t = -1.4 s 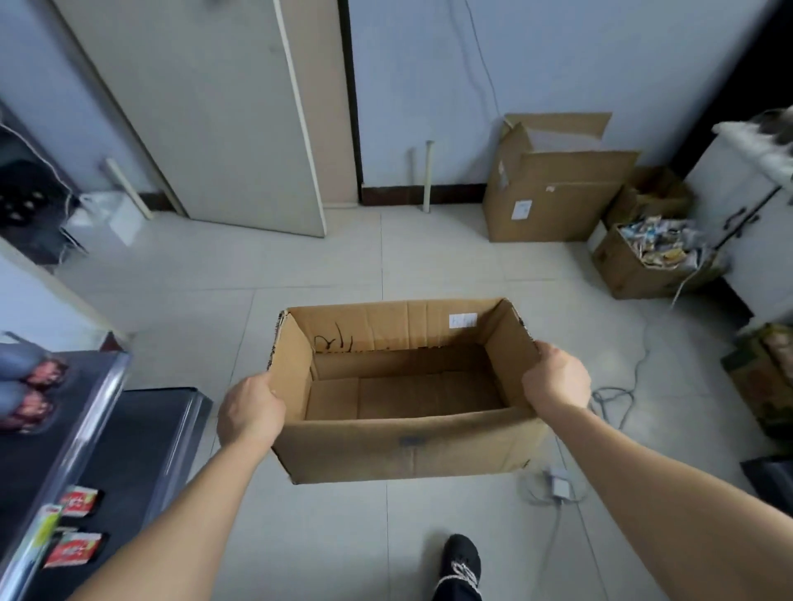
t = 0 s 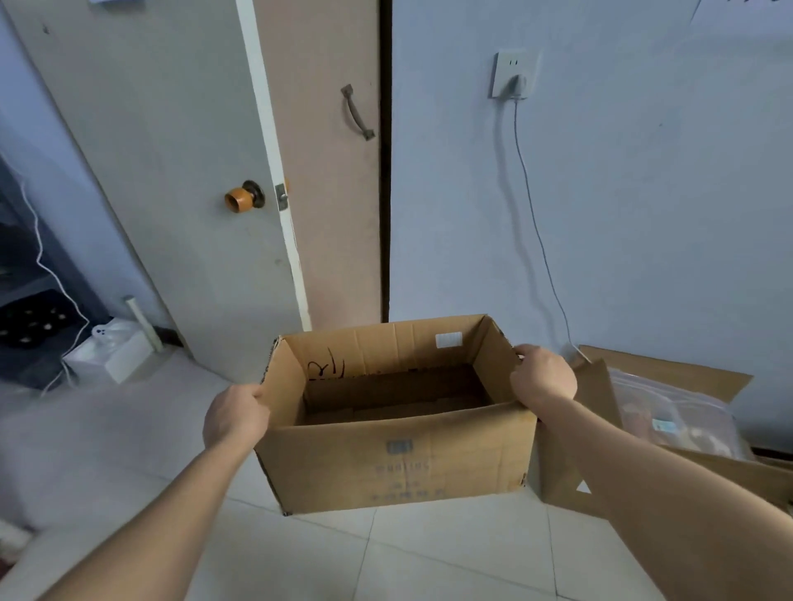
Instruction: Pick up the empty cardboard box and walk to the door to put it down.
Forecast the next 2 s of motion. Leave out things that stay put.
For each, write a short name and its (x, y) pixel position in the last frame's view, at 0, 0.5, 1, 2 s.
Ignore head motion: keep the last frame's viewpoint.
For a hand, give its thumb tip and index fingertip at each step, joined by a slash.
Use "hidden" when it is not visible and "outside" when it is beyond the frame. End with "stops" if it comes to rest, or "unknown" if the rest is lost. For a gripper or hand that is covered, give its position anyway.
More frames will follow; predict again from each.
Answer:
empty brown cardboard box: (396, 415) (411, 357) (403, 353) (395, 406)
left hand: (250, 399)/(258, 383) (318, 353)/(317, 358) (347, 370)/(334, 374) (362, 430)/(355, 426)
right hand: (528, 369)/(514, 351) (494, 318)/(484, 314) (460, 337)/(459, 331) (440, 401)/(439, 389)

